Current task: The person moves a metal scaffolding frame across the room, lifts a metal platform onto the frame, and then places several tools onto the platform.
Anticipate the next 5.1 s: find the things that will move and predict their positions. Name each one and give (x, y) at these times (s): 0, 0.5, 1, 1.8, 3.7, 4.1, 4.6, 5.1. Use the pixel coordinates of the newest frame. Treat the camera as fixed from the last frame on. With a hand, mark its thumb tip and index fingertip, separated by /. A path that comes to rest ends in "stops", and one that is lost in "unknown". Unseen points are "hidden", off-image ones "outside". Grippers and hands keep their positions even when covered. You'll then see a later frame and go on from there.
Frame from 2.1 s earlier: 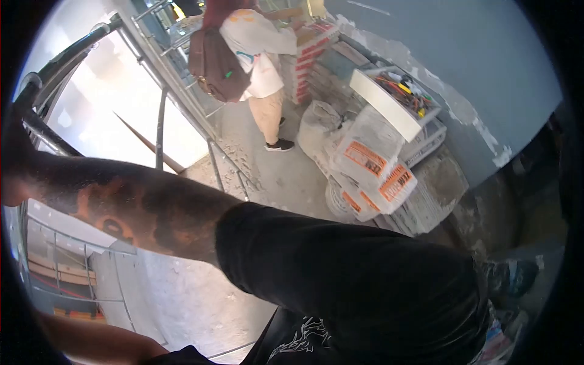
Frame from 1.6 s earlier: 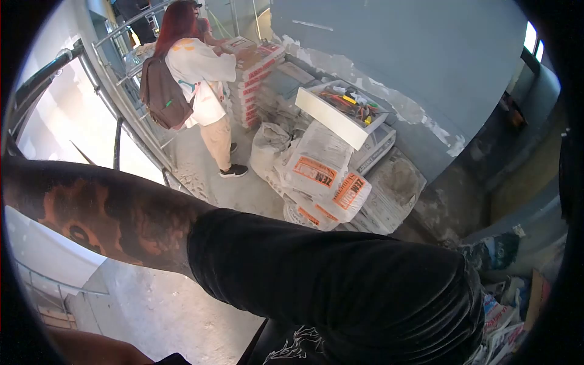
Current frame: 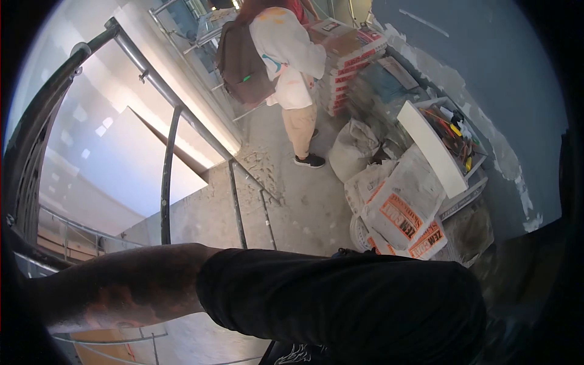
metal scaffolding frame: hidden hidden hidden (159, 176) outside outside hidden hidden

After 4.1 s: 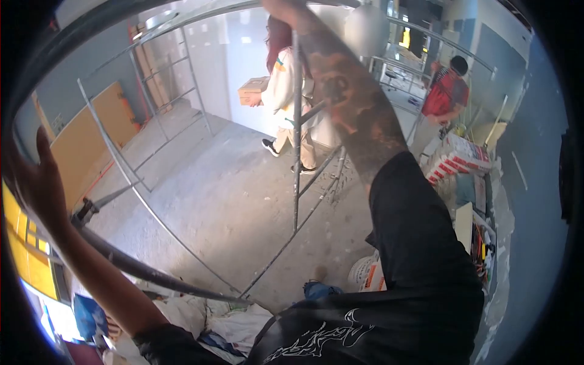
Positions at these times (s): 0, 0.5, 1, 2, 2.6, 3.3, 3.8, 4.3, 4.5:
metal scaffolding frame: (297, 123) (278, 131) (278, 132) (293, 104) (298, 82) (269, 156) (298, 128) (292, 87) (287, 87)
right hand: outside outside outside outside (284, 38)/(288, 45) (295, 52)/(299, 48) (294, 47)/(297, 45) (283, 42)/(287, 48) (282, 41)/(287, 48)

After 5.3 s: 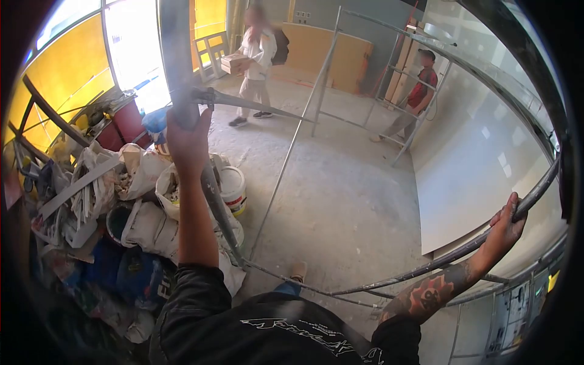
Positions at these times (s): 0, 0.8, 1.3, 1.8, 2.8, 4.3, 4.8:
metal scaffolding frame: (461, 253) (468, 258) (436, 268) (425, 281) (454, 252) (406, 249) (399, 253)
left hand: (206, 109)/(192, 110) (207, 111)/(190, 106) (206, 110)/(187, 107) (207, 111)/(185, 108) (215, 149)/(204, 137) (441, 259)/(427, 270) (439, 258)/(425, 266)
right hand: (514, 194)/(512, 197) (511, 200)/(511, 204) (510, 207)/(502, 216) (508, 207)/(501, 216) (473, 234)/(476, 235) (445, 298)/(434, 308) (441, 302)/(432, 298)

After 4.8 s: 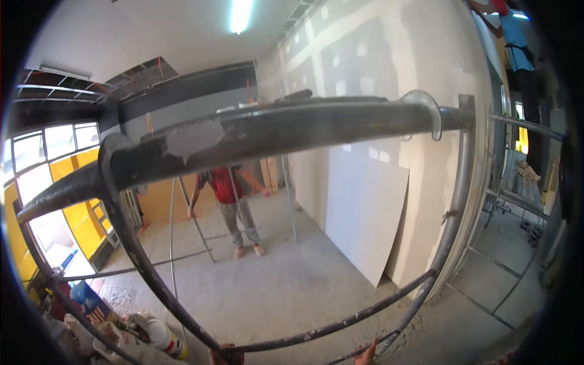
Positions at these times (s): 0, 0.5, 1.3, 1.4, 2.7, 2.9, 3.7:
metal scaffolding frame: (224, 349) (203, 337) (240, 349) (238, 348) (231, 340) (234, 335) (230, 333)
left hand: (213, 351)/(227, 359) (210, 347)/(226, 355) (220, 357)/(243, 361) (218, 357)/(243, 360) (213, 346)/(235, 351) (213, 340)/(235, 347) (213, 338)/(234, 343)
right hand: (377, 340)/(366, 341) (375, 337)/(361, 344) (375, 331)/(367, 341) (376, 330)/(368, 340) (368, 334)/(360, 342) stops

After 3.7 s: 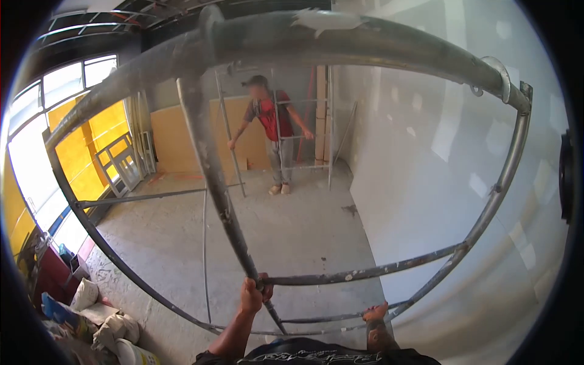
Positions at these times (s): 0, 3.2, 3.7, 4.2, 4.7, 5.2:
left hand: (244, 282)/(264, 293) outside unknown

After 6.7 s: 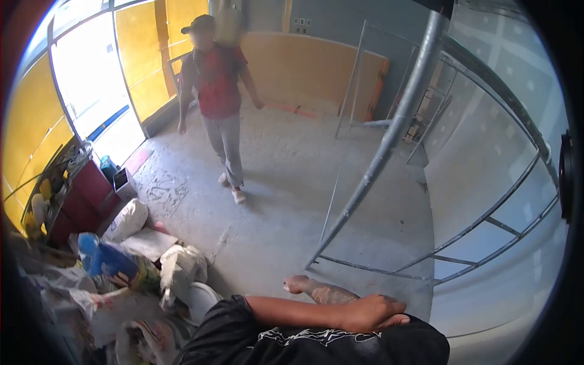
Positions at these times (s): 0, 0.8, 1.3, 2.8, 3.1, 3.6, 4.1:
metal scaffolding frame: (484, 217) (484, 217) (484, 217) (484, 217) (484, 219) (487, 219) (501, 222)
left hand: (405, 321)/(394, 314) (454, 348)/(439, 349) outside (499, 241)/(499, 235) (493, 209)/(489, 208) (496, 209)/(491, 216) (494, 207)/(489, 216)

